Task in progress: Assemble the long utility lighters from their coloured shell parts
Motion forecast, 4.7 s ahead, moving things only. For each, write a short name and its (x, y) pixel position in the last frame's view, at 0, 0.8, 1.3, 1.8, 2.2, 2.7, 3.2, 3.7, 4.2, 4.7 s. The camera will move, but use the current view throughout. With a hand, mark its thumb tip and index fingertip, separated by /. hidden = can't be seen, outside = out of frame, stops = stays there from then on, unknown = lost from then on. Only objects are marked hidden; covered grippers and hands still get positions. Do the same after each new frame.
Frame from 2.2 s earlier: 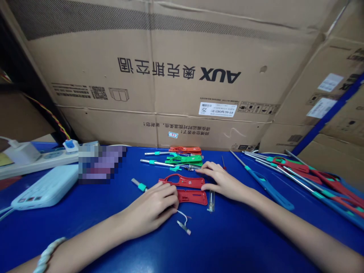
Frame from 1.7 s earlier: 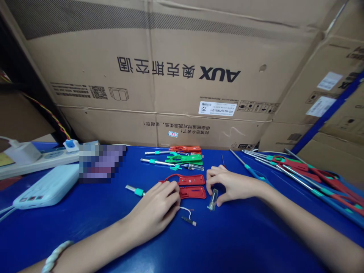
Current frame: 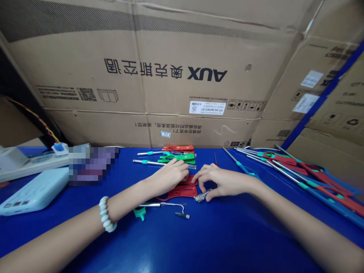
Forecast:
clear lighter gas tank: (202, 196) (194, 185) (185, 181) (185, 180) (185, 180) (185, 188) (181, 186) (180, 189) (179, 193) (181, 188)
left hand: (186, 176)/(184, 181) (176, 181)/(179, 184) (174, 185)/(174, 185) (173, 183)/(171, 186) (170, 180)/(166, 190) (175, 184)/(169, 196) (174, 183)/(172, 194) (174, 185)/(171, 198) (172, 189)/(170, 202) (177, 186)/(171, 200)
right hand: (202, 202)/(207, 197) (195, 191)/(197, 186) (186, 185)/(182, 182) (187, 184)/(183, 181) (187, 186)/(180, 180) (185, 189)/(181, 189) (186, 186)/(180, 187) (184, 189)/(181, 192) (183, 193)/(182, 197) (185, 189)/(181, 191)

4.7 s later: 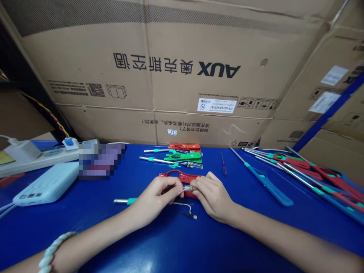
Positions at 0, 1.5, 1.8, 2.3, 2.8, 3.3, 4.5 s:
clear lighter gas tank: (189, 188) (194, 184) (195, 190) (195, 191) (192, 194) (191, 194) (190, 197)
left hand: (186, 186)/(180, 199) (183, 191)/(186, 194) (183, 192)/(182, 197) (182, 194)/(181, 200) (180, 195)/(180, 202) stops
right hand: (195, 189)/(190, 190) (194, 186)/(189, 182) (193, 194)/(190, 193) (194, 195)/(189, 193) (192, 197)/(188, 196) (192, 197)/(187, 197) (189, 201)/(185, 200)

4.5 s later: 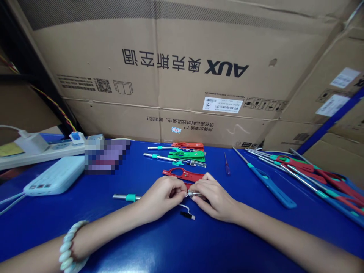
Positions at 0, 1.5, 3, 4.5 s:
red lighter shell base half: (188, 187) (187, 195) (185, 197) (184, 199)
metal nozzle tube with green collar and wired igniter: (131, 197) (164, 202) (163, 191) (116, 199)
left hand: (186, 193)/(185, 201) (163, 201)/(169, 205) (164, 189)/(167, 194) (151, 198)/(178, 196)

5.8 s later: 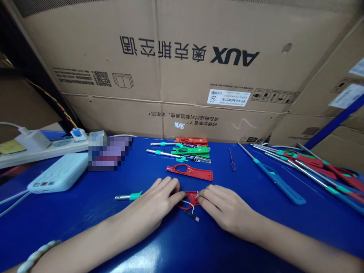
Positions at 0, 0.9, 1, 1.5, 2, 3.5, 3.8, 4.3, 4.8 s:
metal nozzle tube with green collar and wired igniter: (134, 196) (134, 195) (134, 195) (134, 195) (134, 195) (172, 196) (172, 196) (172, 196) hidden
green plastic trigger: hidden hidden hidden hidden hidden (166, 210) (167, 224) (165, 225) (182, 198)
left hand: (165, 198)/(187, 196) (164, 198)/(185, 199) (165, 198)/(185, 200) (166, 199)/(186, 200) (168, 199)/(187, 200) (157, 209)/(171, 212) (164, 215)/(177, 227) (162, 234)/(177, 218) (178, 194)/(181, 201)

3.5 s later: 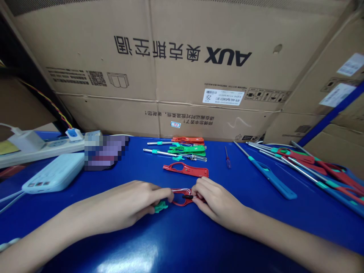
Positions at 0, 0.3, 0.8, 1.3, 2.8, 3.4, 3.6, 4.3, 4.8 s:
metal nozzle tube with green collar and wired igniter: (172, 191) (172, 191) (172, 191) hidden (131, 191) stops
green plastic trigger: (161, 206) (162, 220) (161, 221) (177, 194) (184, 194) (185, 197) (189, 195) hidden hidden
left hand: (153, 206)/(167, 208) (160, 211)/(172, 222) (157, 229)/(173, 214) (173, 191)/(176, 197) (180, 186)/(189, 191) (179, 189)/(182, 196) (183, 194)/(184, 195) (183, 199)/(180, 200) (184, 202)/(181, 199)
right hand: (194, 197)/(196, 201) (194, 197)/(195, 201) (194, 197)/(194, 201) (193, 198)/(196, 201) (195, 196)/(196, 201) (195, 197)/(199, 203) (195, 196)/(199, 203) (196, 203)/(197, 206) (200, 201)/(198, 203)

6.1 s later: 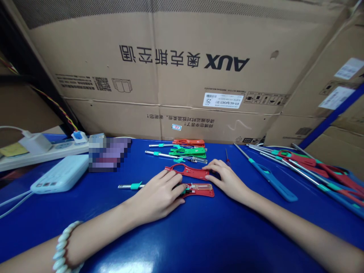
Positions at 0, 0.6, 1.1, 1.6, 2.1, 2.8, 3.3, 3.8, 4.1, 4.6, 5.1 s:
red lighter shell base half: (196, 190) (192, 191) (192, 191) (192, 191) (190, 194) (190, 194) (190, 187) (189, 185) (189, 190) (198, 177) (193, 188)
red lighter shell cover half: (191, 172) (193, 174) (192, 173) (192, 181) (191, 188) (190, 188) (190, 183) (189, 182) (189, 187) (198, 175) (193, 186)
metal nozzle tube with green collar and wired igniter: (135, 186) (162, 186) (162, 186) (162, 186) (145, 186) (120, 185) (127, 177) (133, 176) (137, 180) (168, 169) (135, 181)
left hand: (184, 197)/(186, 190) (179, 179)/(185, 168) (177, 175)/(179, 178) (172, 178)/(177, 175) (167, 185)/(173, 185) (166, 186)/(170, 188) (170, 183)/(173, 183) (175, 180)/(170, 185) (178, 184)/(175, 189) (171, 179)/(169, 162) (180, 185)/(174, 191)
right hand: (206, 175)/(202, 170) (213, 171)/(209, 174) (210, 177)/(202, 168) (203, 187)/(198, 180) (204, 195)/(196, 186) (202, 194)/(195, 185) (201, 187)/(199, 186) (201, 187)/(204, 190) (196, 196)/(194, 183) (203, 179)/(207, 181) (201, 189)/(202, 188)

